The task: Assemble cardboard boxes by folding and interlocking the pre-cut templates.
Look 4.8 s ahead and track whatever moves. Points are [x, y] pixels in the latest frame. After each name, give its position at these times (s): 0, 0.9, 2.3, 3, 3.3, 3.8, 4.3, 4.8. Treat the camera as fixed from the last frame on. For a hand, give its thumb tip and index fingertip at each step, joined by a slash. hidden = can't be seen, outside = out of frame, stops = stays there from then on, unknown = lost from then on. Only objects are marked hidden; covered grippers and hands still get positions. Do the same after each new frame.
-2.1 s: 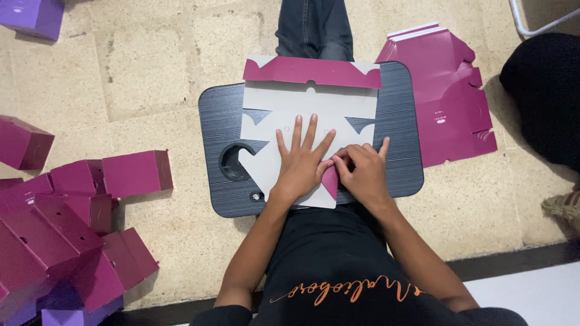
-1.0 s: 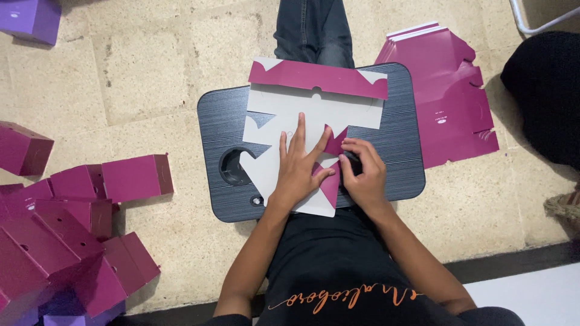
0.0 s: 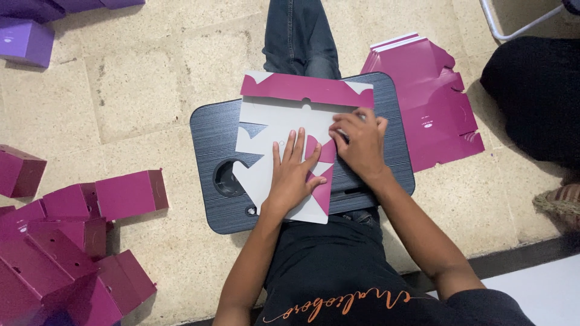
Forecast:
magenta and white cardboard box template: [297, 138] [303, 123] [296, 116] [301, 110] [299, 108] [293, 100] stops
left hand: [328, 179]/[321, 146] [288, 192]/[307, 154] [342, 176]/[323, 134] [314, 140]/[331, 118] [319, 139]/[328, 123] [319, 124]/[326, 108] [314, 120]/[321, 110] [317, 122]/[321, 116]
right hand: [331, 132]/[332, 130] [375, 162]/[366, 131] [357, 158]/[361, 123] [332, 153]/[341, 126] [317, 159]/[337, 122] [317, 137]/[349, 91] [278, 215]/[291, 162] [294, 197]/[310, 151]

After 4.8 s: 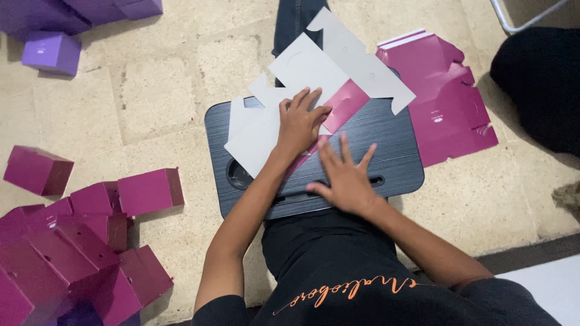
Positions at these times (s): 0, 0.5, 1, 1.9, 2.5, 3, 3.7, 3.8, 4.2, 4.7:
magenta and white cardboard box template: [306, 95] [304, 95] [302, 94] [321, 99] [313, 105] [311, 107] stops
left hand: [326, 116]/[330, 110] [323, 115]/[334, 109] [331, 121]/[334, 111] [331, 148]/[348, 119] [341, 150]/[336, 127] [371, 154]/[344, 133] [363, 147]/[347, 132] [362, 148]/[347, 133] stops
right hand: [305, 188]/[319, 144] [337, 127]/[360, 92] [345, 117]/[364, 93] [410, 122]/[413, 112] [388, 160]/[383, 143] [378, 136]/[399, 109] [375, 149]/[375, 124] [372, 150]/[373, 125] [372, 149]/[370, 126] [385, 150]/[370, 128]

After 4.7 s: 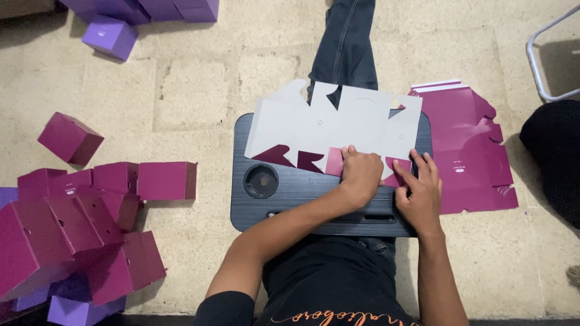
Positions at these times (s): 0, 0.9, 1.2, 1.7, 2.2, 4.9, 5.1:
magenta and white cardboard box template: [335, 132] [325, 147] [328, 158] [326, 160] [331, 156] [323, 148] [325, 147]
left hand: [378, 182]/[367, 167] [374, 159]/[371, 164] [370, 150]/[372, 147] [464, 159]/[456, 127] [395, 131]/[403, 113] [392, 124]/[397, 109] [394, 124]/[398, 110]
right hand: [404, 190]/[393, 165] [412, 136]/[422, 138] [410, 126]/[418, 127] [410, 126]/[415, 122] [415, 125]/[418, 127] [327, 254]/[304, 237] [322, 250]/[306, 232]

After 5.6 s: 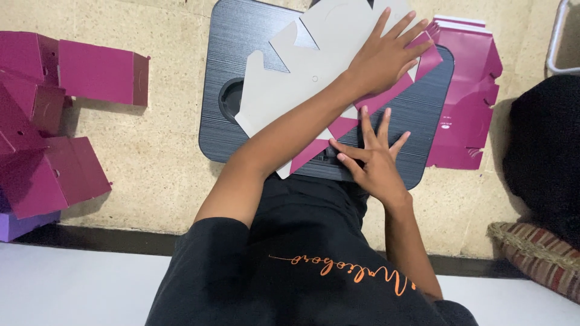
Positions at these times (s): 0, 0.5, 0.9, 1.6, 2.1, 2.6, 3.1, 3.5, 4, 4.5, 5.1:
magenta and white cardboard box template: [332, 71] [333, 73] [337, 76] [328, 84] [322, 90] [316, 94] [313, 95] [315, 96] [317, 60] [333, 86] [365, 77]
left hand: [418, 61]/[434, 40] [416, 62]/[433, 41] [419, 63]/[438, 43] [409, 83]/[428, 66] [402, 92]/[421, 75] [397, 102]/[414, 84] [396, 107]/[412, 86] [397, 127]/[415, 87] [381, 120]/[398, 107] [377, 181]/[396, 155] [378, 174]/[383, 163]
right hand: [339, 155]/[328, 143] [362, 138]/[354, 123] [369, 137]/[362, 122] [379, 131]/[376, 119] [400, 121]/[398, 110] [412, 115]/[411, 104] [415, 113]/[419, 100] [407, 113]/[423, 97] [393, 140]/[400, 129] [420, 112]/[456, 92] [415, 124]/[452, 111]

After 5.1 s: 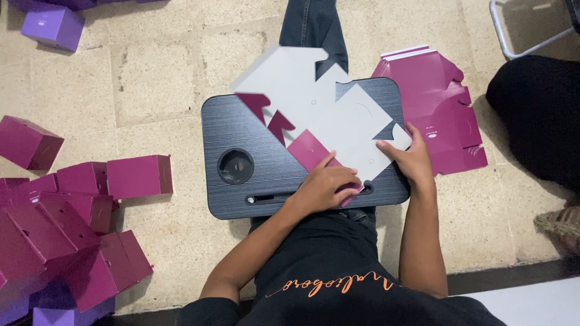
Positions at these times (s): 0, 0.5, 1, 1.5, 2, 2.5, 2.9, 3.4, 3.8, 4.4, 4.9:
magenta and white cardboard box template: [322, 120] [331, 99] [339, 96] [343, 96] [350, 99] [348, 98] [343, 98] [342, 100] [347, 103] stops
left hand: [359, 193]/[360, 182] [336, 175]/[349, 172] [321, 161]/[329, 138] [309, 169]/[328, 137] [327, 161]/[328, 138] [348, 168]/[330, 134] [346, 167]/[327, 134] [343, 167]/[326, 134] [340, 170]/[325, 137] [338, 175]/[327, 141] [338, 174]/[326, 140]
right hand: [378, 142]/[410, 122] [377, 142]/[398, 140] [386, 151]/[404, 137] [380, 152]/[399, 139] [353, 169]/[353, 161] [344, 199]/[359, 163] [345, 189]/[358, 149] [353, 195]/[354, 162] [359, 179]/[372, 141] [345, 175]/[363, 133] [368, 151]/[395, 116]

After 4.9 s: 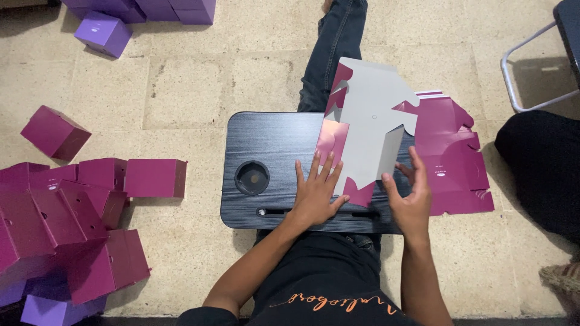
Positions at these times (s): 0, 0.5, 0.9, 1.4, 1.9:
left hand: [350, 197]/[342, 163] [351, 198]/[354, 162] [350, 197]/[355, 169] stops
right hand: [383, 176]/[412, 147] [349, 206]/[362, 165] [350, 190]/[374, 155] [357, 166]/[377, 133] [359, 185]/[371, 157]

